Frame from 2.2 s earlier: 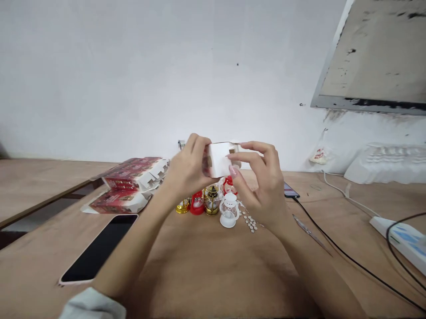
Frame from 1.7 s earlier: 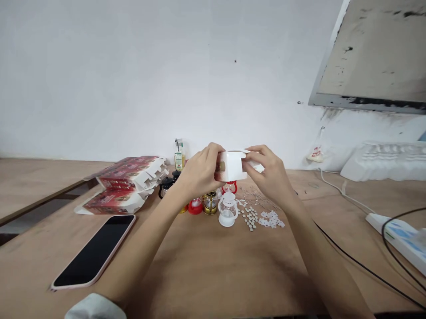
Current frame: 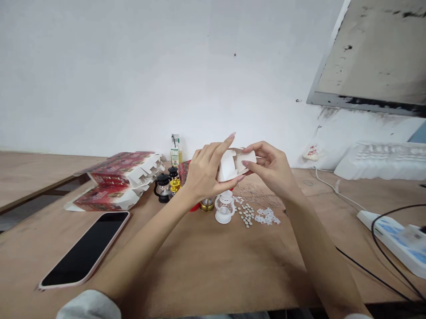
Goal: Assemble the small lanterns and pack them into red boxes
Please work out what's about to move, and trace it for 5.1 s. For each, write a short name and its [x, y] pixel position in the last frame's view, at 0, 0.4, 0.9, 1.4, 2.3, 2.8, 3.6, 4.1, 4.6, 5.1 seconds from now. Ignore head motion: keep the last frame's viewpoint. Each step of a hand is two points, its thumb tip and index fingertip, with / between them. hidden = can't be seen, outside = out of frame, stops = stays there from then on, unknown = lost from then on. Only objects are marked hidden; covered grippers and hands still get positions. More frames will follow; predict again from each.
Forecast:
red cardboard box: [230, 165] [227, 163] [226, 172] [229, 174] [237, 186] [218, 171] [205, 151] [234, 174] [231, 170] [234, 173]
white mini lantern: [224, 206] [224, 206] [224, 206] [224, 206] [224, 206] [224, 206] [221, 208] [278, 206] [260, 154] [250, 158]
left hand: [241, 176]/[238, 140] [233, 171]/[230, 159] [237, 178]/[234, 159] [241, 186]/[237, 165] [253, 205]/[254, 173] [220, 170]/[219, 149] [209, 161]/[197, 133] [237, 191]/[237, 163] [237, 183]/[232, 156] [235, 187]/[233, 156]
right hand: [243, 161]/[245, 154] [256, 150]/[246, 154] [240, 174]/[242, 163] [240, 180]/[242, 159] [238, 158]/[233, 153] [219, 177]/[225, 153] [223, 210]/[212, 203] [304, 217]/[277, 164] [272, 158]/[271, 132] [242, 174]/[248, 144]

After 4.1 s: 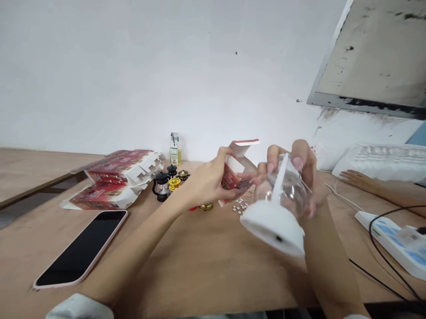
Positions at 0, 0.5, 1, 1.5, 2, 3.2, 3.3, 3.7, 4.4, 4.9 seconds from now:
red cardboard box: [234, 173] [230, 169] [233, 172] [233, 187] [229, 213] [227, 216] [227, 215] [227, 216] [211, 142] [198, 161]
white mini lantern: [280, 206] [261, 153] [251, 157] hidden hidden hidden hidden hidden hidden hidden
left hand: [237, 190]/[237, 162] [237, 183]/[233, 155] [235, 187]/[233, 155] [236, 197]/[239, 164] [227, 216]/[237, 184] [229, 231]/[213, 189] [229, 231]/[216, 191] [230, 228]/[224, 202] [232, 247]/[236, 223] [232, 246]/[236, 224]
right hand: [306, 218]/[278, 164] [274, 158]/[273, 131] [242, 173]/[248, 143] [246, 183]/[239, 168] [238, 203]/[237, 196] [219, 201]/[208, 192] [218, 199]/[207, 192] [220, 218]/[207, 193] [209, 149]/[209, 130] [194, 146]/[196, 141]

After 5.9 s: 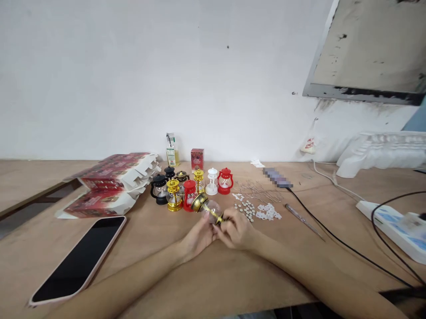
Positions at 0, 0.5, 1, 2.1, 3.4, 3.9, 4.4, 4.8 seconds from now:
black and gold mini lantern: [208, 209] [207, 217] [208, 220] [210, 220] [211, 221] [208, 209] [213, 211] [216, 217]
silver button battery: hidden hidden hidden hidden [234, 207] [233, 194] [232, 200] [226, 216]
left hand: [211, 212]/[225, 217] [209, 202]/[217, 211] [212, 207]/[217, 214] [216, 211]/[218, 214] [216, 212]/[217, 214] [220, 217]/[211, 205] [222, 220]/[210, 205] [226, 228]/[215, 210]
right hand: [218, 225]/[222, 229] [232, 206]/[233, 204] [238, 211]/[231, 213] [232, 212]/[233, 213] [236, 207]/[237, 210] [236, 195]/[237, 200] [233, 201]/[229, 197] [228, 219]/[228, 221]

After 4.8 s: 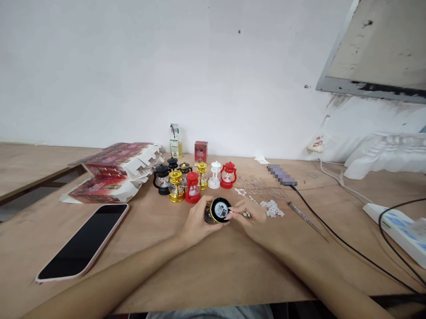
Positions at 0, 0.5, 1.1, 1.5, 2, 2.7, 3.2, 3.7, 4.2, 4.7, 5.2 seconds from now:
silver button battery: hidden hidden hidden hidden [236, 207] [223, 205] hidden hidden hidden hidden hidden
left hand: [227, 223]/[217, 204] [222, 217]/[216, 203] [221, 220]/[214, 201] [222, 219]/[218, 203] [221, 217]/[218, 203] stops
right hand: [230, 213]/[230, 216] [226, 213]/[221, 217] [239, 206]/[239, 207] [243, 218]/[245, 217] [235, 206]/[241, 209] [232, 208]/[227, 205] [245, 212]/[247, 212] [244, 210]/[245, 211] [245, 215]/[248, 215] [242, 216]/[245, 215] [243, 210]/[241, 208]

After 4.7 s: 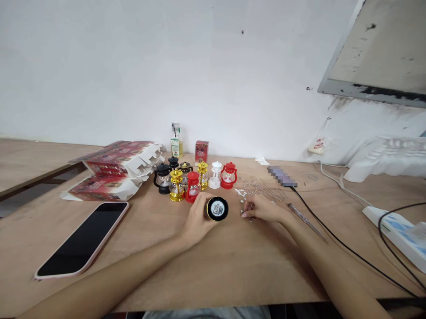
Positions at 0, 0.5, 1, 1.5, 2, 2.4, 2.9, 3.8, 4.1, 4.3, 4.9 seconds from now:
silver button battery: hidden hidden hidden hidden [238, 214] [238, 214] [238, 214] [238, 216] [237, 214] [236, 212] [221, 212]
right hand: [242, 217]/[245, 215] [243, 210]/[241, 208] [247, 213]/[242, 213] [245, 213]/[246, 212] [244, 214]/[245, 214] [244, 214]/[244, 214] [243, 214]/[245, 215] [236, 217]/[239, 215] [236, 214]/[239, 215] [236, 212]/[239, 214] [225, 213]/[223, 216]

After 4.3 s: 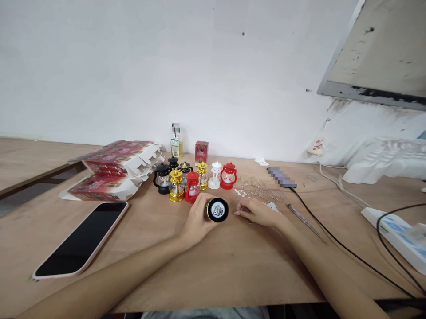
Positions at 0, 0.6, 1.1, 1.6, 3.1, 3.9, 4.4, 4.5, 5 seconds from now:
black and gold mini lantern: [217, 210] [217, 212] [218, 213] [220, 215] [224, 228] [217, 213] [218, 211] [219, 212] [221, 215]
silver button battery: [236, 213] [220, 212] [220, 215] hidden hidden hidden hidden hidden hidden
small white battery cover: hidden hidden hidden hidden hidden hidden [258, 196] [252, 190] [224, 214]
left hand: [221, 216]/[217, 204] [224, 214]/[219, 204] [223, 216]/[219, 204] [221, 217]/[220, 205] [219, 221]/[225, 210] [219, 219]/[219, 202] [221, 218]/[216, 191] [221, 219]/[221, 195] [222, 219]/[223, 204]
right hand: [236, 212]/[239, 215] [225, 214]/[223, 216] [223, 213]/[223, 218] [219, 218]/[228, 205] [224, 240]/[225, 222] [260, 207]/[268, 205] [254, 197]/[262, 196] [250, 191]/[258, 191] [225, 212]/[225, 213]

